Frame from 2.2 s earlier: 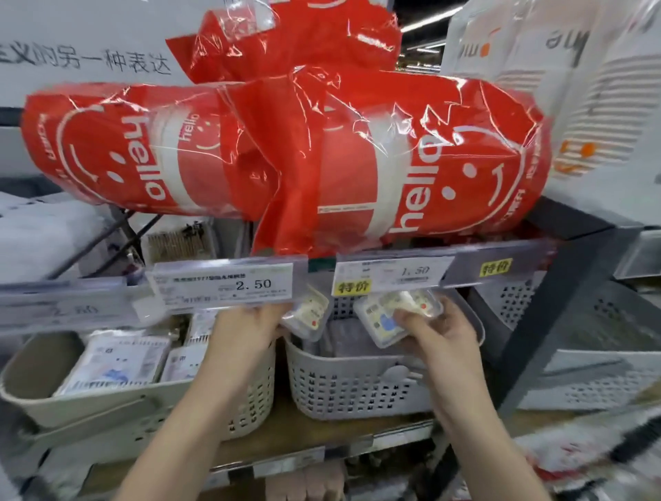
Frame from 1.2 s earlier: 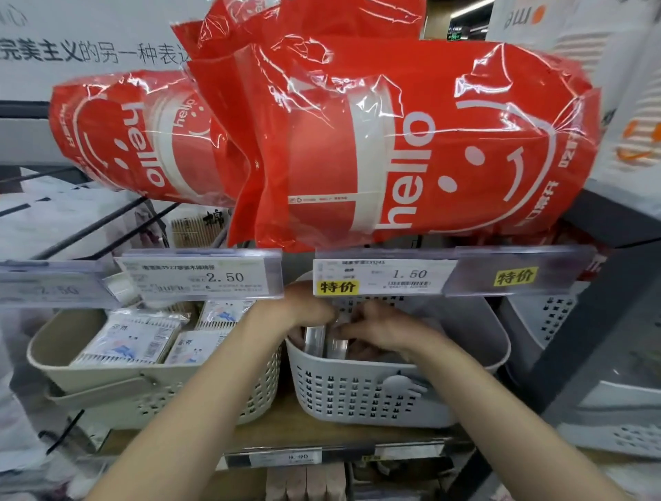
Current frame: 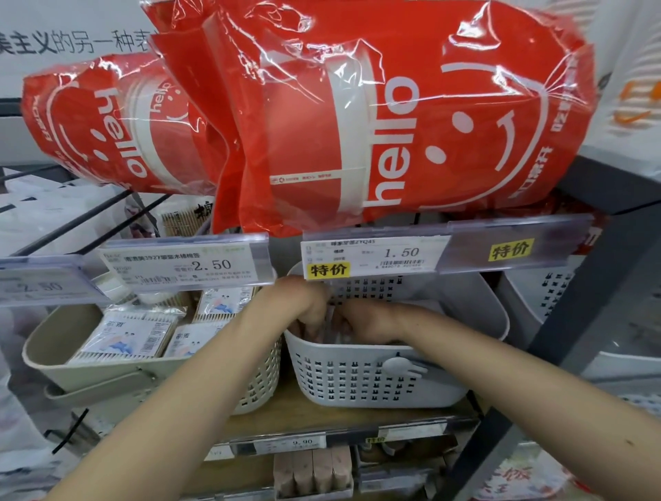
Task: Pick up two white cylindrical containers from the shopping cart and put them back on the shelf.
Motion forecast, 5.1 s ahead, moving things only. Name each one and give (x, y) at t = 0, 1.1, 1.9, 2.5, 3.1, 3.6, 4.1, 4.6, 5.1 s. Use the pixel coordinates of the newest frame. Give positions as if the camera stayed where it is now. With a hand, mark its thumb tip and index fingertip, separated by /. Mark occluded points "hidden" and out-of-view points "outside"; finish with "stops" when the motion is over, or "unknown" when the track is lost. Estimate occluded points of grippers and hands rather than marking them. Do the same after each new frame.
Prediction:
left hand: (315, 335)/(318, 316) (313, 321)/(328, 304) (313, 313)/(323, 290) outside unknown
right hand: (340, 332)/(333, 329) (337, 339)/(327, 299) (363, 296)/(358, 275) outside unknown

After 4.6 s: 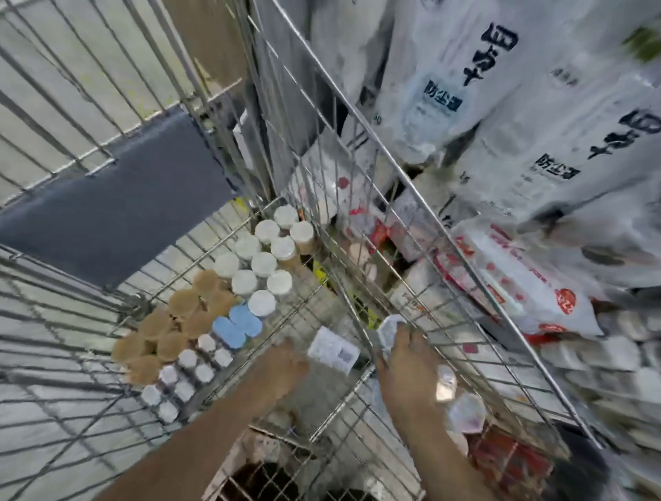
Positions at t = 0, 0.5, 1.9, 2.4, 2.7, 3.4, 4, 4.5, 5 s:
left hand: (303, 365)/(295, 345) (329, 361)/(322, 336) unknown

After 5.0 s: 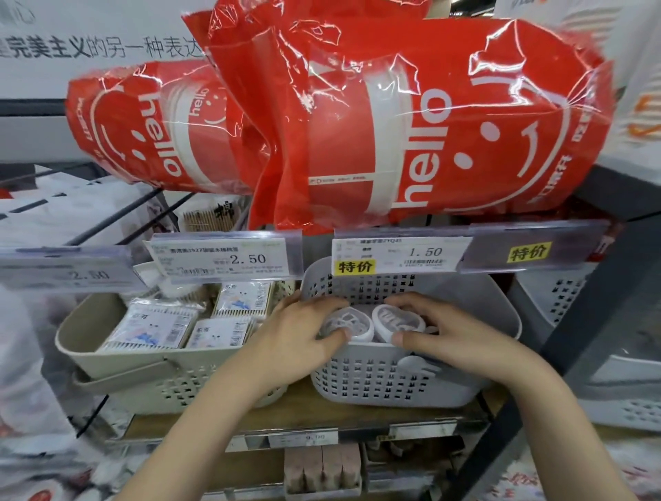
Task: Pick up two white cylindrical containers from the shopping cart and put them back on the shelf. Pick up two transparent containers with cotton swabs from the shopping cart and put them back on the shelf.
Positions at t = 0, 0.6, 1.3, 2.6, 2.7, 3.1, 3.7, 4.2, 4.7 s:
right hand: (390, 332)/(379, 298) (386, 333)/(380, 297) (386, 331)/(383, 287) outside outside outside outside outside outside

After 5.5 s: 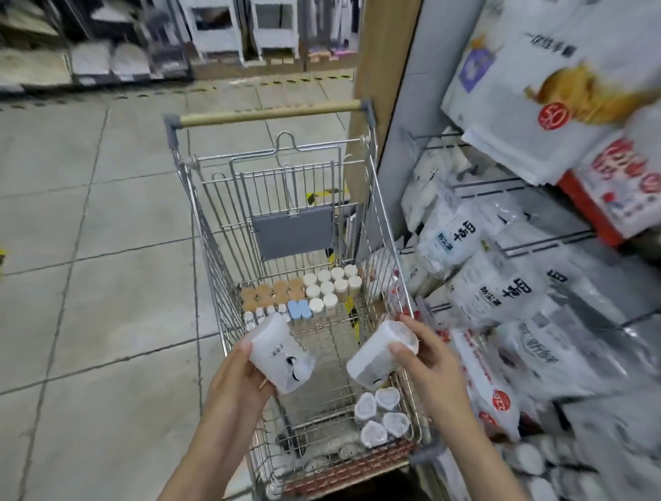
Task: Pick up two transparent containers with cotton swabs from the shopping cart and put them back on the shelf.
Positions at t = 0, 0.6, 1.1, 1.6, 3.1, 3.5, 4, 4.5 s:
translucent white cylindrical container: (279, 353) (438, 416) outside hidden hidden hidden hidden hidden
translucent white cylindrical container: (382, 354) outside hidden hidden hidden hidden hidden hidden
left hand: (248, 342)/(268, 327) (449, 384)/(463, 380) outside unknown
right hand: (385, 345)/(395, 318) (569, 492)/(582, 469) unknown

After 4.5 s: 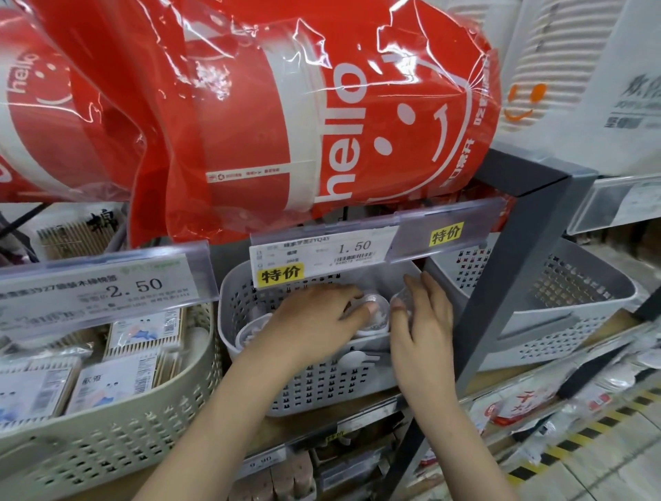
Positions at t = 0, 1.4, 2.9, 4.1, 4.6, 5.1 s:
left hand: (375, 299)/(365, 304) outside unknown
right hand: (399, 301)/(403, 275) outside unknown

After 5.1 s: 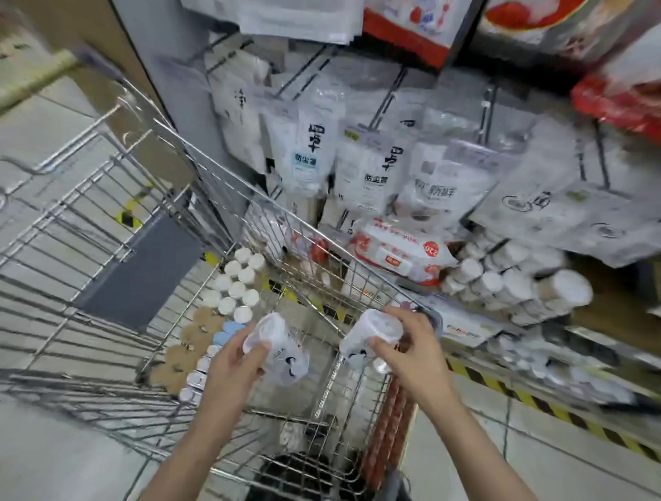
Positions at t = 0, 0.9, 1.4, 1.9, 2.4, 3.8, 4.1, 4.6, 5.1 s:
translucent white cylindrical container: (277, 349) (640, 477) outside outside outside outside outside outside outside
translucent white cylindrical container: (370, 337) outside outside outside outside outside outside outside outside
left hand: (270, 340)/(266, 322) outside/(657, 412) outside outside outside outside outside outside outside
right hand: (369, 341)/(375, 310) outside outside outside outside outside outside outside outside

